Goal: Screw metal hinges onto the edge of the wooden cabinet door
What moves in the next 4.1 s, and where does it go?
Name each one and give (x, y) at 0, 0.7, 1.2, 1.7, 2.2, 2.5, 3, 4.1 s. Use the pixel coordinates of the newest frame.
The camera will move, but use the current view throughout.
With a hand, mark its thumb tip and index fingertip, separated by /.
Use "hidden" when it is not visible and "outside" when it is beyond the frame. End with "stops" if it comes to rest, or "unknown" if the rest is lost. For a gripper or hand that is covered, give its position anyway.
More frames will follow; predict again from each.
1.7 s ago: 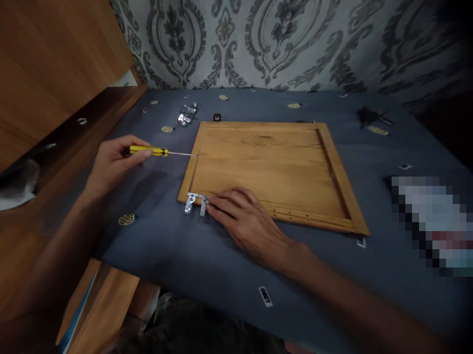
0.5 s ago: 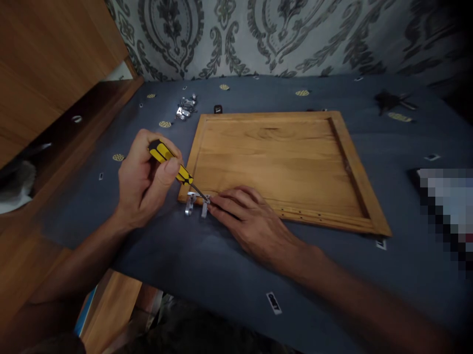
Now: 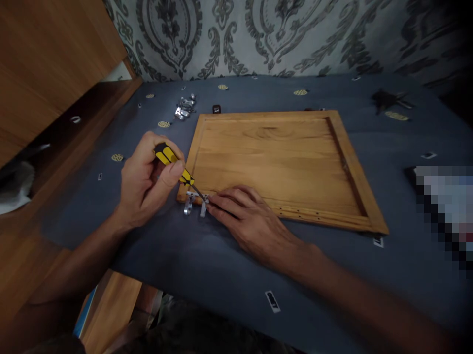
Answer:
left hand: (183, 162)/(181, 161) (191, 171)/(182, 144) (188, 164)/(178, 131) (188, 176)/(168, 136) (191, 176)/(182, 137) (192, 179)/(176, 141) (191, 179)/(181, 137) (186, 174)/(178, 140)

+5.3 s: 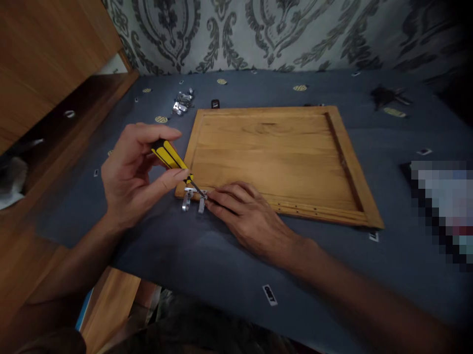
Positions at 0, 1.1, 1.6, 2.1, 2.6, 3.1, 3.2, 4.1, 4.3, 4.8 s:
yellow and black screwdriver: (177, 167) (175, 161) (179, 164) (183, 163) (178, 152) (183, 156) (182, 156) (195, 154) (198, 154) (184, 152)
left hand: (189, 171)/(181, 128) (180, 163)/(171, 120) (184, 168)/(183, 126) (193, 173)/(192, 122) (185, 151)/(175, 98) (189, 162)/(188, 115) (190, 163)/(188, 115) (204, 167)/(202, 109) (204, 165)/(205, 111) (191, 160)/(180, 114)

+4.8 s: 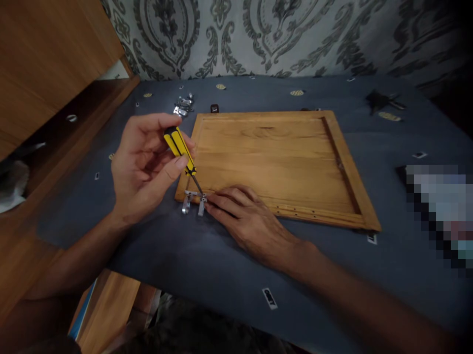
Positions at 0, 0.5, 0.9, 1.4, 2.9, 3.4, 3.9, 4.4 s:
left hand: (191, 164)/(180, 121) (195, 169)/(189, 125) (207, 186)/(190, 129) (196, 177)/(175, 119) (193, 176)/(171, 120) (198, 178)/(186, 126) (194, 174)/(196, 128) (188, 168)/(182, 121)

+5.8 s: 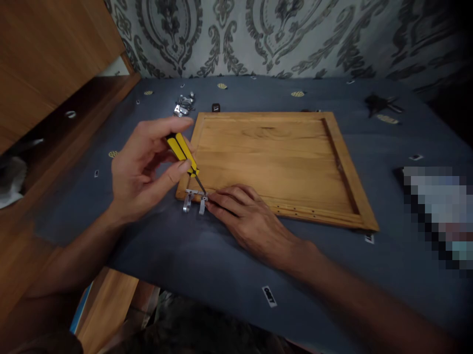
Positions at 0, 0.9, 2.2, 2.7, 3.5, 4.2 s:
left hand: (192, 169)/(190, 121) (196, 175)/(192, 128) (187, 162)/(177, 111) (192, 169)/(192, 122) (197, 177)/(191, 124) (194, 173)/(188, 124)

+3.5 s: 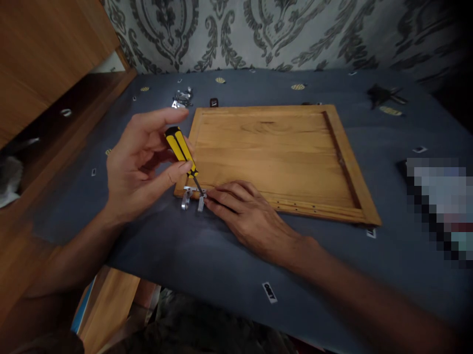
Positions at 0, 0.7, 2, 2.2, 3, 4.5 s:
left hand: (195, 174)/(187, 117) (192, 170)/(183, 117) (195, 174)/(185, 121) (194, 175)/(183, 123) (199, 178)/(189, 119) (195, 175)/(176, 121)

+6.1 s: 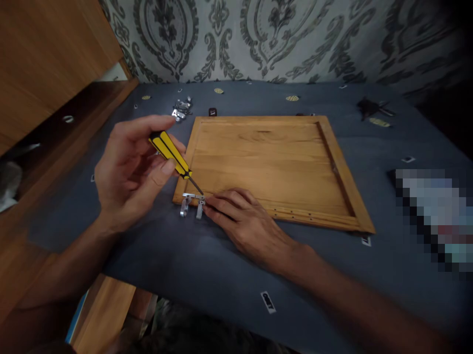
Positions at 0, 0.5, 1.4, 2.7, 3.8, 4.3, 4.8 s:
yellow and black screwdriver: (177, 161) (183, 166) (183, 170) (182, 168) (189, 171) (185, 167) (182, 165)
left hand: (179, 167)/(177, 120) (185, 171)/(186, 130) (187, 172)/(187, 132) (186, 172)/(182, 130) (179, 178)/(168, 138) unknown

